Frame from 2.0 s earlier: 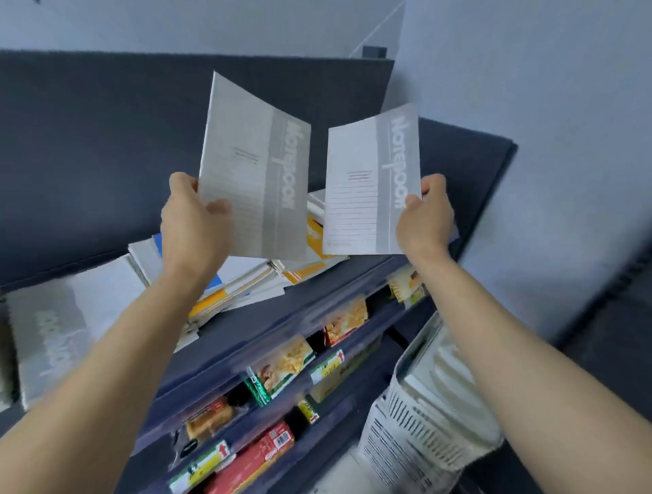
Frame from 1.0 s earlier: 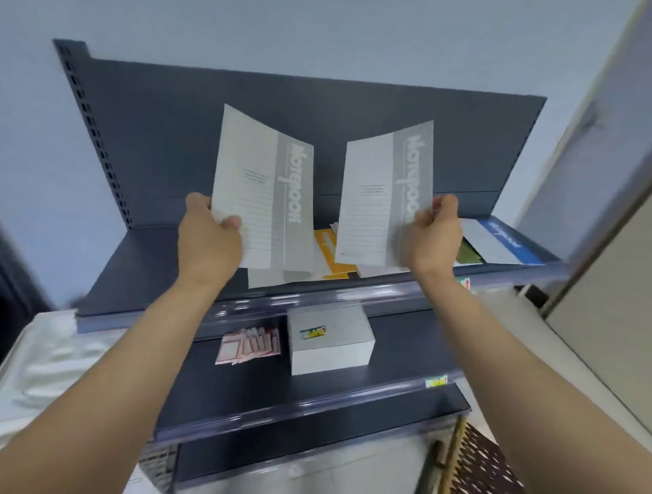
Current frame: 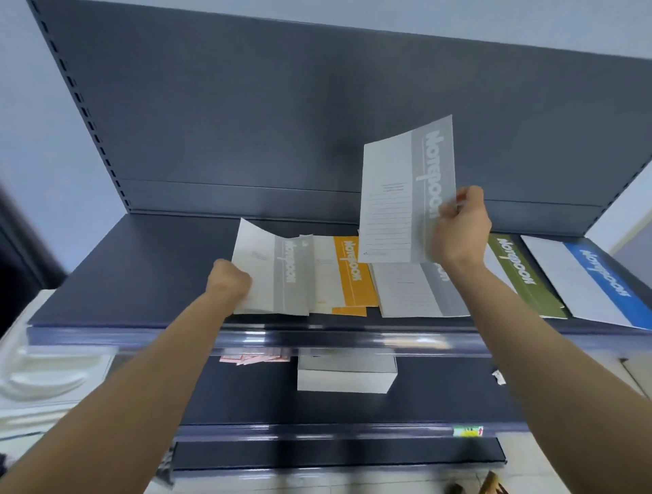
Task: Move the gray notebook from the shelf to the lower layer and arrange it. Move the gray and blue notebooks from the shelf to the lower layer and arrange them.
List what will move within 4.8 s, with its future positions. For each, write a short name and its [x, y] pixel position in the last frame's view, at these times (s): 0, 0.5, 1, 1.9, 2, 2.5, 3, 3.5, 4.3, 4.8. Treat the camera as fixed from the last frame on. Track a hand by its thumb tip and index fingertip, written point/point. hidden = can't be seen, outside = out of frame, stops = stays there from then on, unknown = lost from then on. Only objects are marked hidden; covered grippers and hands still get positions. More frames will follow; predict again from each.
small gray notebook: [273, 272] [279, 275] [257, 264] [210, 280] [210, 280] hidden hidden hidden hidden hidden
small gray notebook: [407, 196] [393, 196] [358, 199] [264, 241] [255, 251] [246, 268] [249, 276] [249, 276] hidden hidden
left hand: [240, 280]/[229, 275] [255, 291]/[225, 278] [233, 278]/[210, 267] [202, 247]/[192, 229] [190, 250]/[183, 233] [184, 243]/[180, 225] [133, 167]/[130, 148] outside unknown
right hand: [452, 212]/[450, 199] [432, 199]/[432, 193] [398, 200]/[398, 195] [305, 243]/[308, 234] [293, 251]/[300, 239] [291, 256]/[292, 256] [211, 142]/[221, 108] outside unknown

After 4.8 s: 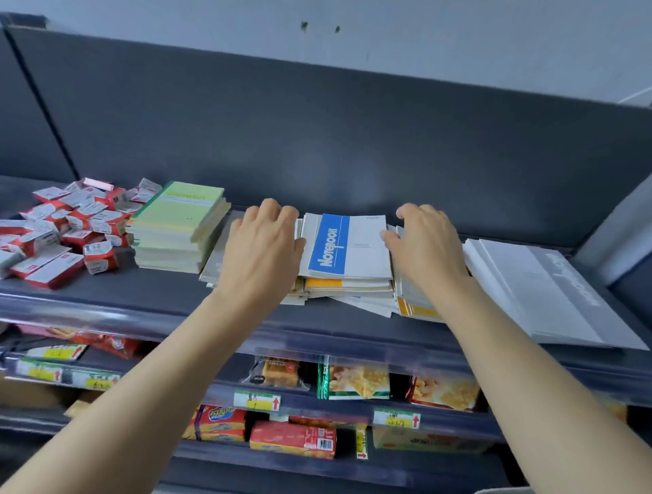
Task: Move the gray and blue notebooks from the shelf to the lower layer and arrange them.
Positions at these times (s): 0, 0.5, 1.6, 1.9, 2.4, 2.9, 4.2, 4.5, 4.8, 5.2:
blue notebook: [348, 245] [348, 246] [354, 219] [351, 209] [356, 205] [347, 208] [448, 196] [444, 195] stops
small gray notebook: hidden hidden [315, 249] [315, 249] [315, 249] [315, 249] [368, 248] [366, 244] [361, 247] [352, 237]
large gray notebook: [219, 257] [219, 257] [256, 247] [258, 247] [260, 247] [253, 256] [240, 255] stops
left hand: [299, 230]/[288, 211] [273, 234]/[259, 221] [246, 263]/[220, 254] [239, 263]/[220, 250] [231, 266]/[217, 242] [213, 266]/[201, 249] [353, 268]/[349, 255] [397, 258]/[373, 251] [405, 274]/[382, 254] [349, 253]/[358, 255]
right hand: [386, 226]/[401, 215] [348, 256]/[376, 240] [382, 203]/[391, 196] [387, 193]/[389, 194] [387, 187]/[395, 188] [384, 192]/[386, 192] [486, 187]/[493, 186] [479, 184]/[489, 183] stops

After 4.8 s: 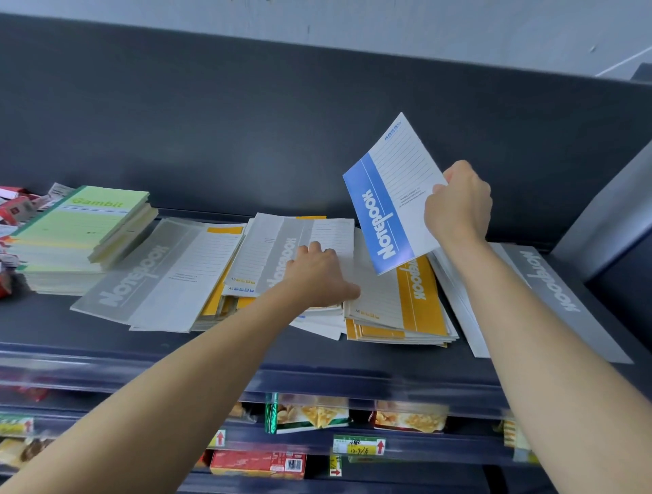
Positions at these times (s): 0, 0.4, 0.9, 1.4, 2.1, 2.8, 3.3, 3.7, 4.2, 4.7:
blue notebook: [395, 195] [390, 196] [362, 200] [364, 180] hidden hidden hidden hidden hidden hidden
small gray notebook: [311, 255] [298, 245] [285, 263] [293, 229] outside hidden hidden hidden hidden hidden
left hand: [356, 287]/[332, 264] [290, 266]/[303, 266] [215, 239]/[250, 238] [256, 219]/[259, 160] outside unknown
right hand: [434, 180]/[447, 178] [429, 179]/[442, 178] [408, 177]/[418, 181] [464, 173]/[465, 176] unknown

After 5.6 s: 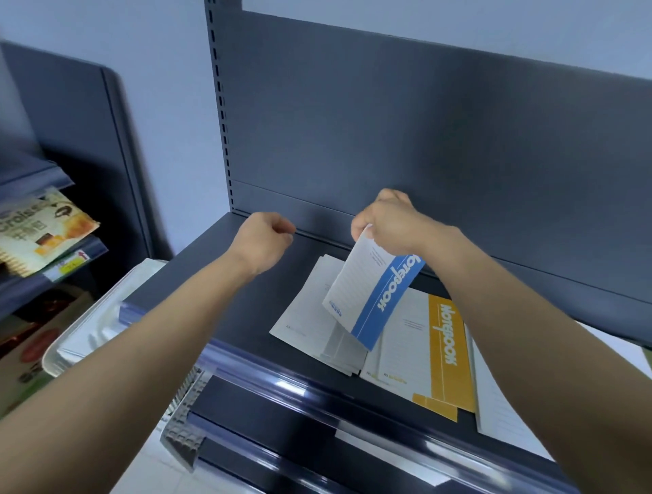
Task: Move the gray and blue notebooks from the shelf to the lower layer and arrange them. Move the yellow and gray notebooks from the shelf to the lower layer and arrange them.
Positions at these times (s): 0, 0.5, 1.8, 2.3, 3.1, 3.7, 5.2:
blue notebook: [373, 285] [343, 318] [347, 331] stops
left hand: [286, 232]/[294, 228] [268, 242]/[276, 239] [516, 226]/[527, 209] [514, 177]/[515, 138] unknown
right hand: [380, 229]/[363, 246] [338, 260]/[315, 275] [553, 288]/[577, 283] [595, 215]/[634, 185] unknown

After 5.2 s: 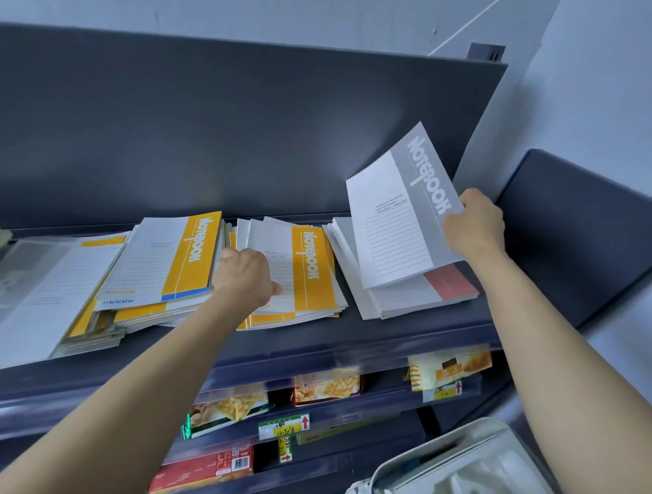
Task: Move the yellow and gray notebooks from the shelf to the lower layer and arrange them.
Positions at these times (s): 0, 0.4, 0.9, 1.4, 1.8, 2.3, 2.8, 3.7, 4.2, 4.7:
large gray notebook: [404, 210] [394, 194] [442, 210] outside hidden hidden hidden hidden hidden hidden
yellow notebook: [288, 268] [275, 236] [193, 211] hidden hidden hidden hidden hidden hidden hidden
left hand: [280, 280]/[250, 264] [242, 243]/[235, 234] [240, 214]/[237, 211] [344, 390]/[347, 376] unknown
right hand: [458, 213]/[456, 210] [448, 200]/[446, 203] [522, 237]/[516, 229] unknown

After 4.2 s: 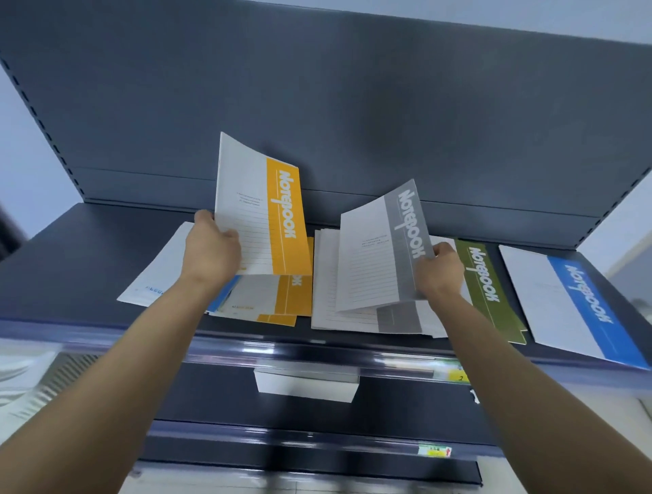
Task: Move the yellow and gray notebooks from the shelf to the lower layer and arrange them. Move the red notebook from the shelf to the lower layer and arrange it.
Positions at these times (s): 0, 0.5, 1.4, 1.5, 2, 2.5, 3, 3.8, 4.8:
large gray notebook: [383, 250] [413, 233] [365, 279] [366, 279] [364, 284] [364, 284] [364, 284] hidden hidden
yellow notebook: [263, 210] [287, 198] [274, 204] [272, 202] [258, 216] [270, 279] [247, 275] hidden hidden
left hand: [226, 229]/[223, 222] [254, 214]/[251, 209] [239, 217]/[232, 211] [237, 217]/[230, 210] [225, 229]/[224, 225] [250, 280]/[238, 273] [199, 212]/[185, 209] outside unknown
right hand: [431, 261]/[426, 257] [463, 252]/[457, 247] [397, 284]/[404, 284] [397, 286]/[406, 284] [367, 223]/[373, 227] [336, 213]/[342, 221] [250, 185]/[267, 175] outside outside

